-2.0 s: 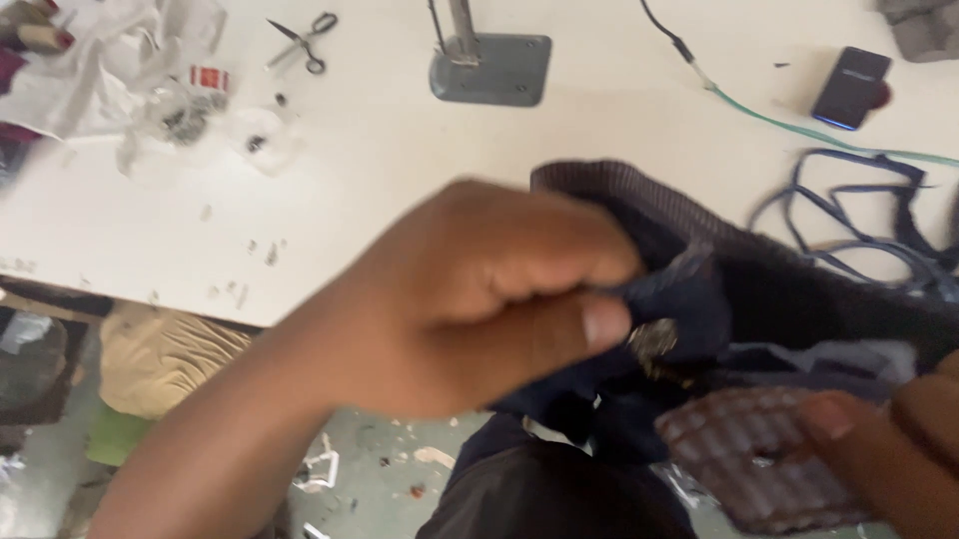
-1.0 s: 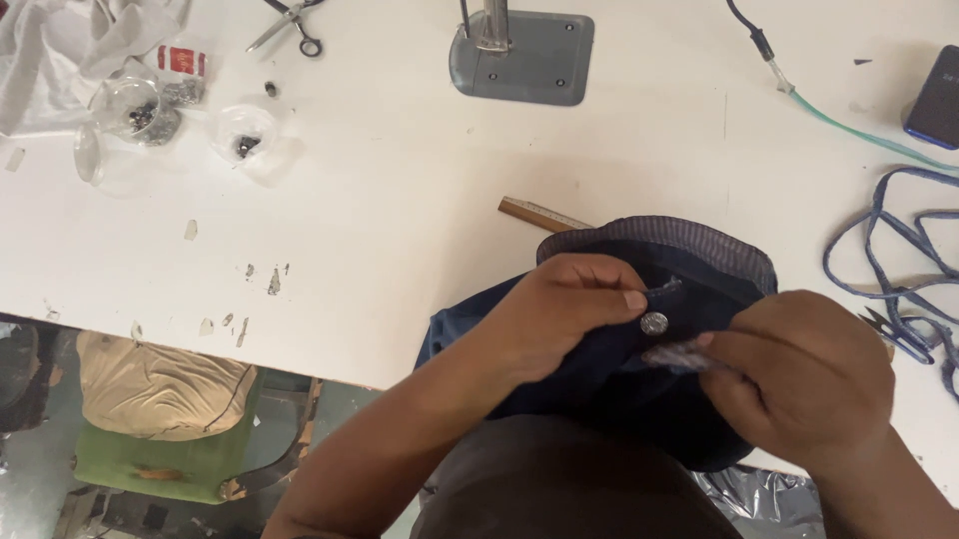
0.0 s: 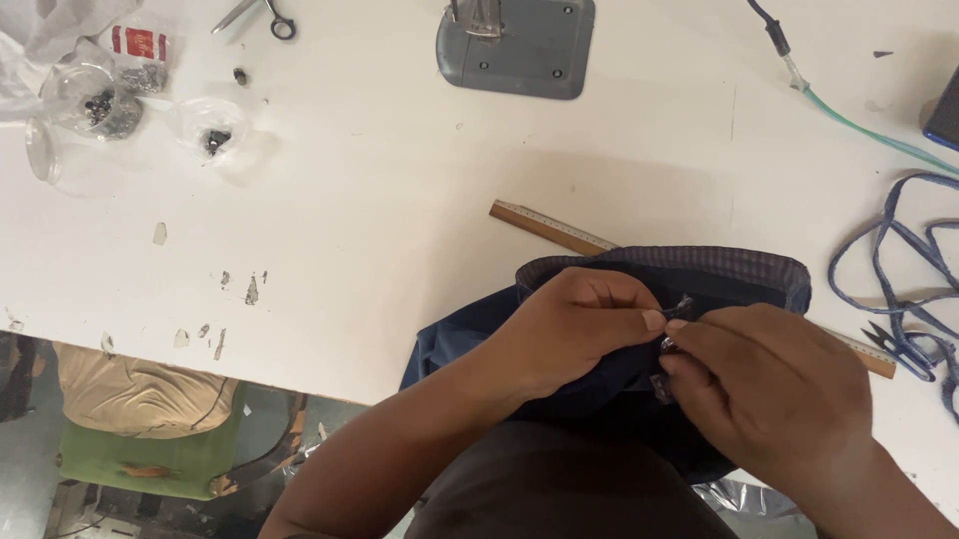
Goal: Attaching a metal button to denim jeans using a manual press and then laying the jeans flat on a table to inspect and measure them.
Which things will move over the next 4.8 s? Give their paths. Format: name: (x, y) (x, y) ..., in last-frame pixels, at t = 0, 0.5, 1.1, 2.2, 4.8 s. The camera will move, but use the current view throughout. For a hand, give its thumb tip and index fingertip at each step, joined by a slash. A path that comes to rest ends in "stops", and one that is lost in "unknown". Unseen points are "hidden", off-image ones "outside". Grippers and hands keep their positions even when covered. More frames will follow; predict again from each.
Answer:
dark blue denim jeans: (629, 382) (622, 375) (629, 406) (630, 403) (541, 384)
left hand: (660, 316)/(660, 338) (662, 305)/(659, 332) (662, 360)/(650, 354) (659, 354)/(621, 356) outside
right hand: (677, 348)/(682, 330) (716, 369)/(704, 367) (699, 339)/(687, 328) (672, 326)/(695, 362) (885, 283)/(909, 233)

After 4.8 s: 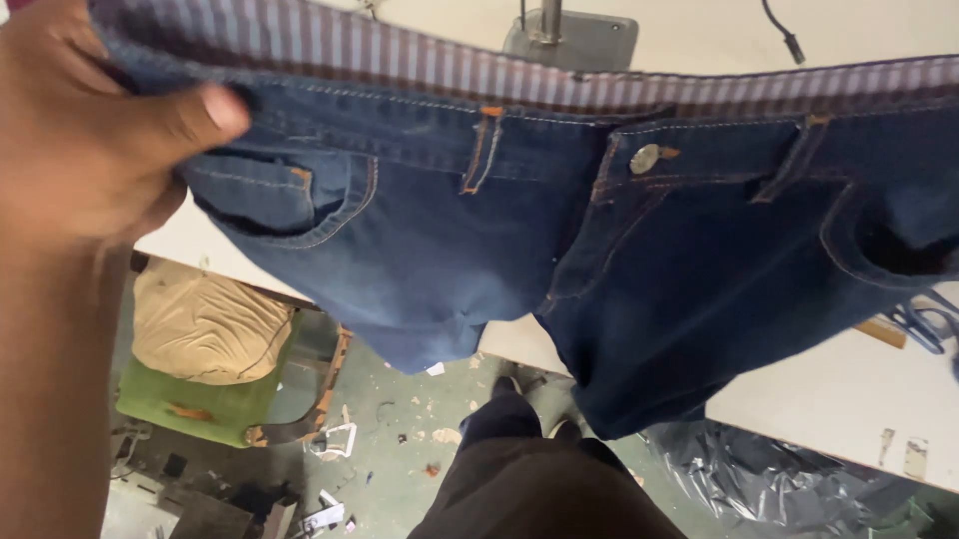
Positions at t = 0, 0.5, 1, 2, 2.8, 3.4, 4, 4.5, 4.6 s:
dark blue denim jeans: (577, 240) (431, 205) (449, 163) (493, 213) stops
left hand: (225, 87)/(206, 54) outside (317, 31)/(285, 42) (460, 140)/(456, 102) (511, 163)/(515, 135) (511, 154)/(512, 131) (519, 128)/(521, 129) stops

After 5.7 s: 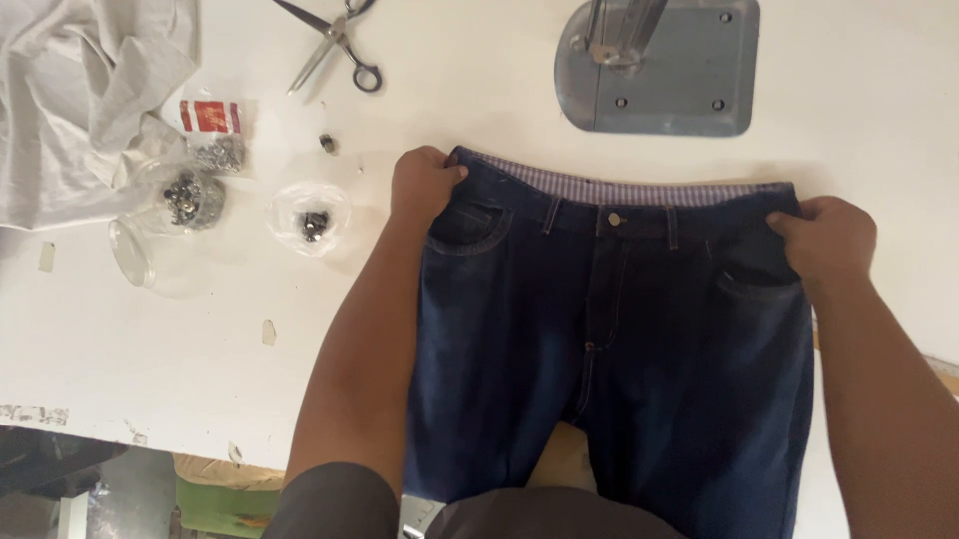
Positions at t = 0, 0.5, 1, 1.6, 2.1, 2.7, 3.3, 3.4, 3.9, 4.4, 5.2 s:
dark blue denim jeans: (599, 337) (595, 343) (595, 341) (598, 364) (606, 358) (595, 366) (599, 365) (596, 368) (597, 370) (606, 361) (611, 366)
long wooden ruler: (950, 382) (881, 365) (915, 333) (852, 327) stops
left hand: (461, 172)/(438, 183) (387, 367)/(358, 349) (382, 419)/(366, 417) (338, 418)/(331, 414) (454, 345)/(425, 292) (426, 374)/(405, 341) (414, 347)/(394, 325) (396, 314)/(395, 313) (422, 276)/(414, 285) (428, 278)/(418, 279) (469, 218)/(447, 190)
right hand: (773, 219)/(785, 222) (873, 397)/(883, 358) (925, 419)/outside (833, 444)/(866, 452) (689, 379)/(723, 318) (570, 263)/(585, 223) (506, 209)/(512, 183) (502, 254)/(499, 223) (527, 302)/(525, 256) (792, 269)/(811, 251) (821, 238)/(816, 266)

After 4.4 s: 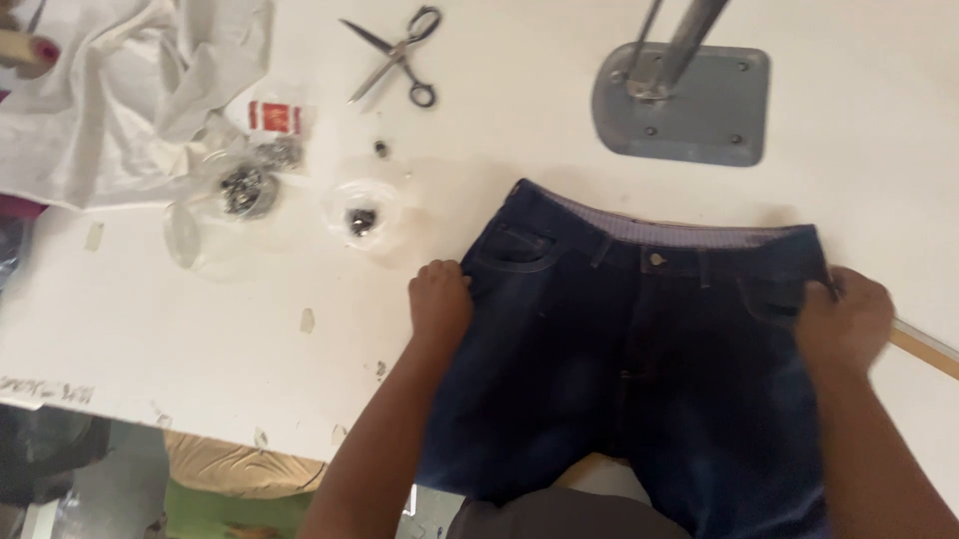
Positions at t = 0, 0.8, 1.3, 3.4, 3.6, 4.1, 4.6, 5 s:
dark blue denim jeans: (629, 367) (635, 369) (634, 331) (642, 342) stops
small black thread snips: hidden hidden hidden outside outside outside outside (889, 394)
left hand: (465, 279)/(456, 279) (513, 222)/(495, 196) (563, 197)/(542, 157) outside outside outside (656, 517)/(646, 498) (832, 443)/(840, 414)
right hand: (805, 285)/(822, 270) (833, 256)/(826, 283) (811, 210)/(832, 221) outside outside outside outside (853, 404)/(866, 401)

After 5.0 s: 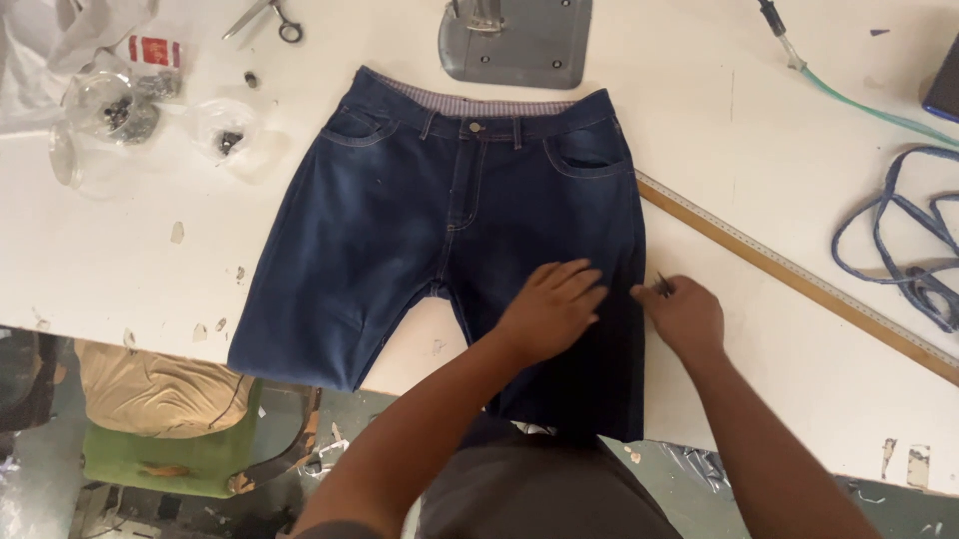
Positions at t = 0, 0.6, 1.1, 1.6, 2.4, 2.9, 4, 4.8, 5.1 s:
small black thread snips: (664, 284) hidden hidden (691, 468) (845, 457) (495, 340) (432, 321) (442, 279) (436, 286)
left hand: (593, 316)/(600, 291) (623, 315)/(638, 272) (626, 295)/(643, 256) (633, 296)/(648, 248) (393, 435)/(389, 427) (435, 306)/(436, 290) (328, 409)/(327, 404) (348, 292)/(345, 273) (411, 218)/(411, 197)
right hand: (631, 292)/(655, 296) (655, 465)/(645, 462) (614, 466)/(624, 477) (679, 462)/(681, 462) (772, 379)/(770, 382) (490, 329)/(464, 305) (446, 312)/(424, 288) (442, 270)/(420, 248) (440, 268)/(424, 244)

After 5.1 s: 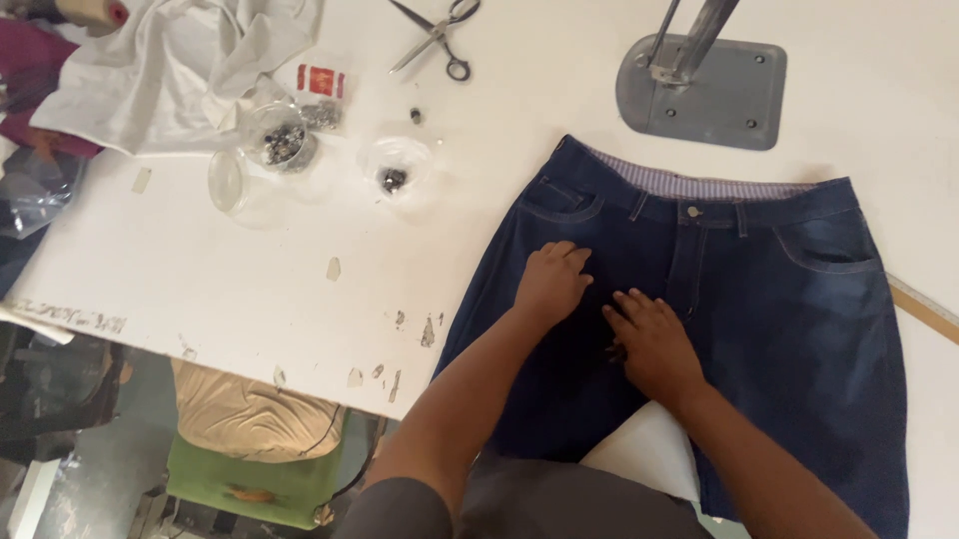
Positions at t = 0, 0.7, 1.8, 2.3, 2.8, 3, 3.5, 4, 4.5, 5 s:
dark blue denim jeans: (686, 314) (686, 314) (744, 302) (864, 157) (710, 293) (660, 333) (653, 354) (667, 355) stops
small black thread snips: (616, 352) hidden hidden hidden hidden hidden hidden (732, 441) (699, 463) (700, 463)
left hand: (590, 275)/(588, 252) (421, 419)/(396, 405) (557, 117)/(541, 99) outside (443, 274)/(463, 261) (478, 391)/(479, 382) (549, 405)/(552, 369) (571, 427)/(555, 348) (654, 361)/(649, 332) (660, 337)/(652, 346)
right hand: (619, 332)/(605, 305) (718, 282)/(705, 270) unknown

